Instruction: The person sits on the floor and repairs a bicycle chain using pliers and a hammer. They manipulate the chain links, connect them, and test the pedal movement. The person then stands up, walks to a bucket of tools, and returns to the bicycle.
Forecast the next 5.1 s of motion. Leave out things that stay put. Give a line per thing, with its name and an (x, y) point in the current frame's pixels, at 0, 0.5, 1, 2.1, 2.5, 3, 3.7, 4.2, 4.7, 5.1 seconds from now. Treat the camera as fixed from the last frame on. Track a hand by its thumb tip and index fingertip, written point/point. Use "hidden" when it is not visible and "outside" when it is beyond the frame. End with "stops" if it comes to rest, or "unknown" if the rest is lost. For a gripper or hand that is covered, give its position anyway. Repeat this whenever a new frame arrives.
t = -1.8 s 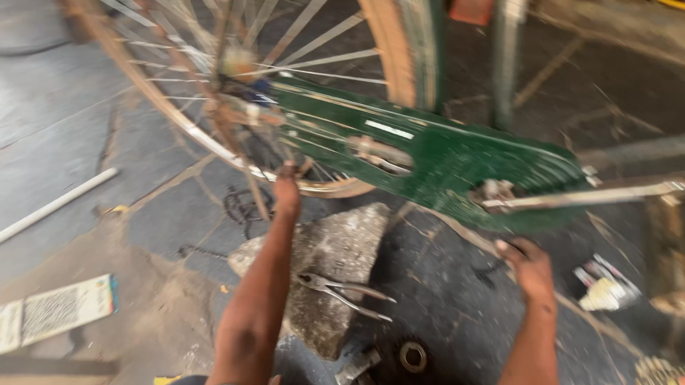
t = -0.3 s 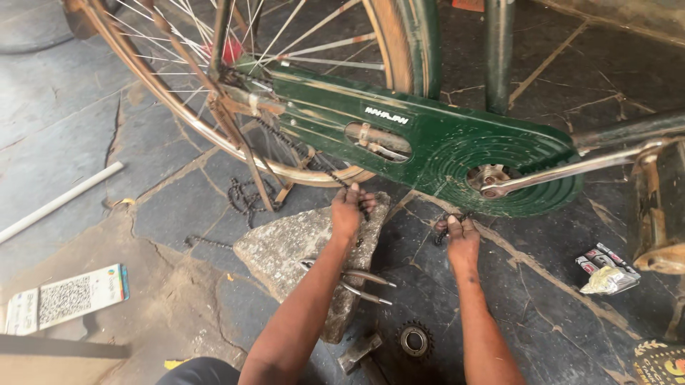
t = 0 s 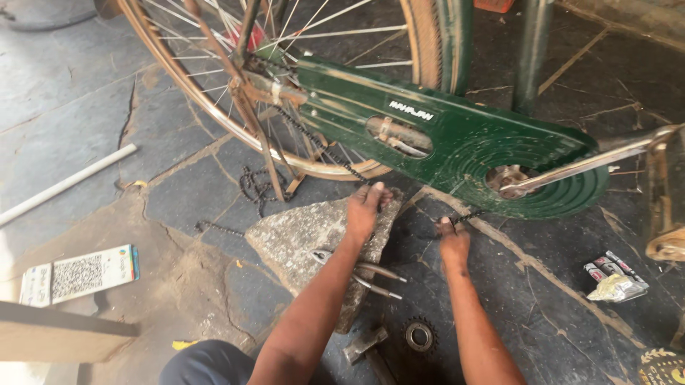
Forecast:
black bicycle chain: (345, 168) (357, 183) (354, 185) (342, 186) (342, 187) (341, 186) (343, 185) (342, 184) (339, 187) (346, 186)
left hand: (379, 184)/(386, 194) (382, 195)/(390, 197) (378, 201)/(378, 202) (375, 205)/(374, 205) (372, 199)/(375, 203) (361, 194)/(372, 193) (363, 195)/(373, 193) (362, 197)/(370, 191) (361, 197)/(370, 195) (369, 199)/(373, 198)
right hand: (445, 216)/(440, 218) (418, 217)/(418, 218) (396, 207)/(403, 204) (377, 210)/(379, 202) (376, 196)/(379, 195) (374, 199)/(374, 196) (372, 200)/(371, 195) (370, 203)/(367, 196) (408, 210)/(404, 205) (448, 226)/(452, 211)

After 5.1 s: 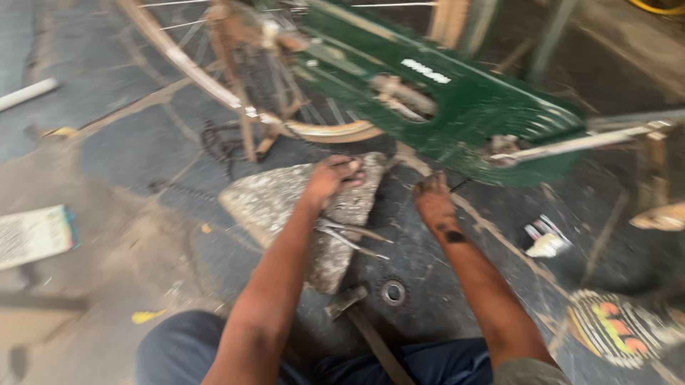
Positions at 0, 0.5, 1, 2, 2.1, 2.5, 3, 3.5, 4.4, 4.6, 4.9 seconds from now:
black bicycle chain: (326, 150) (330, 153) (313, 152) (336, 148) (337, 148) (337, 149) (358, 148) (379, 141) stops
left hand: (355, 164)/(357, 163) (354, 164)/(360, 163) (344, 156)/(344, 155) (364, 159)/(365, 155) (363, 159)/(364, 156) (364, 168)/(364, 162) (374, 163)/(375, 158) (390, 153)/(389, 148) stops
right hand: (420, 193)/(425, 179) (428, 224)/(427, 220) (409, 177)/(410, 170) (372, 167)/(373, 160) (371, 167)/(374, 160) (370, 169)/(370, 154) (518, 178)/(497, 167) (540, 144)/(500, 145) (587, 157)/(524, 139) (612, 160)/(552, 137) (633, 165)/(564, 130)

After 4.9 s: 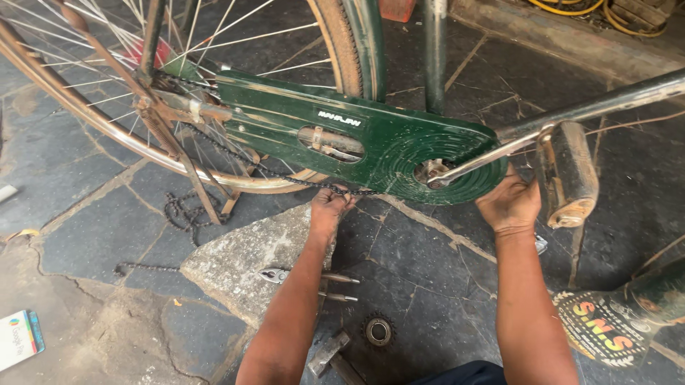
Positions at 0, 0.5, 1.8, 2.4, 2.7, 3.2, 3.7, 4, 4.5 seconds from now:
black bicycle chain: (321, 186) (320, 184) (313, 193) (305, 197) (311, 198) (308, 200) stops
left hand: (346, 194)/(345, 190) (353, 195)/(352, 190) (335, 191)/(356, 205) (333, 205)/(349, 205) (336, 208)/(347, 205) (336, 205)/(344, 202) (330, 205)/(336, 199) stops
right hand: (552, 165)/(487, 143) (554, 151)/(483, 140) (470, 207)/(441, 205) (318, 247)/(322, 236) (321, 246)/(326, 241) (370, 206)/(370, 202) (363, 201)/(364, 199) stops

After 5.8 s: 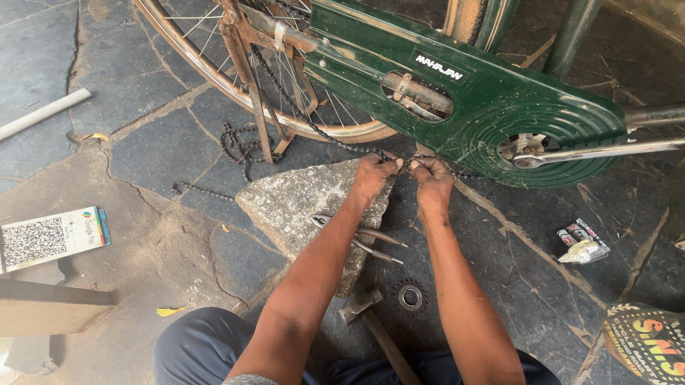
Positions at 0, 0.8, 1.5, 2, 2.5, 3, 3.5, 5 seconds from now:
left hand: (400, 161)/(399, 162) (398, 157)/(398, 161) (401, 173)/(404, 166) (405, 174)/(409, 168) (406, 173)/(412, 165) (402, 170)/(405, 167) (397, 163)/(404, 157) (400, 158)/(399, 170)
right hand: (414, 162)/(414, 160) (414, 170)/(412, 168) (412, 176)/(413, 173) (412, 177)/(413, 173) (412, 179)/(412, 176) (414, 173)/(416, 169) (416, 167)/(417, 164) (413, 166)/(411, 164)

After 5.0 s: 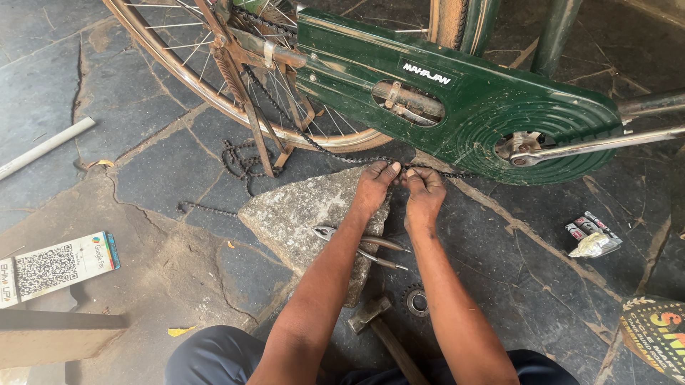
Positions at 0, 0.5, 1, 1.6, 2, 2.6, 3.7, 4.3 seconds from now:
black bicycle chain: (369, 160) (369, 161) (367, 161) (367, 161) (369, 160) (368, 161) (361, 154) (354, 159)
left hand: (398, 165)/(398, 176) (398, 167)/(399, 172) (396, 172)/(401, 168) (395, 170)/(398, 168) (398, 172)/(400, 165) (396, 171)/(398, 164) (390, 166)/(388, 161) (379, 165)/(376, 159)
right hand: (412, 171)/(409, 170) (408, 180)/(409, 177) (408, 173)/(409, 173) (404, 176)/(407, 172) (418, 177)/(419, 172) (405, 174)/(405, 159) (403, 167)/(402, 162) (396, 165)/(395, 161)

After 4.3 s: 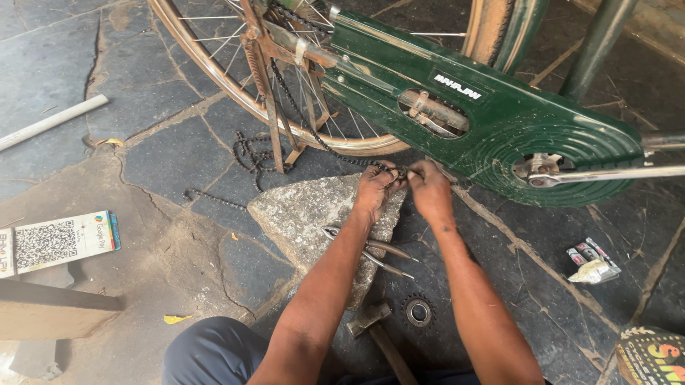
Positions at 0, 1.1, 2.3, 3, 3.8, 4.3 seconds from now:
left hand: (394, 171)/(392, 165) (403, 176)/(401, 169) (407, 174)/(405, 174) stops
right hand: (412, 173)/(412, 168) (418, 178)/(420, 171) (424, 185)/(422, 173) (421, 184)/(422, 174) (422, 189)/(420, 176) (416, 188)/(420, 180)

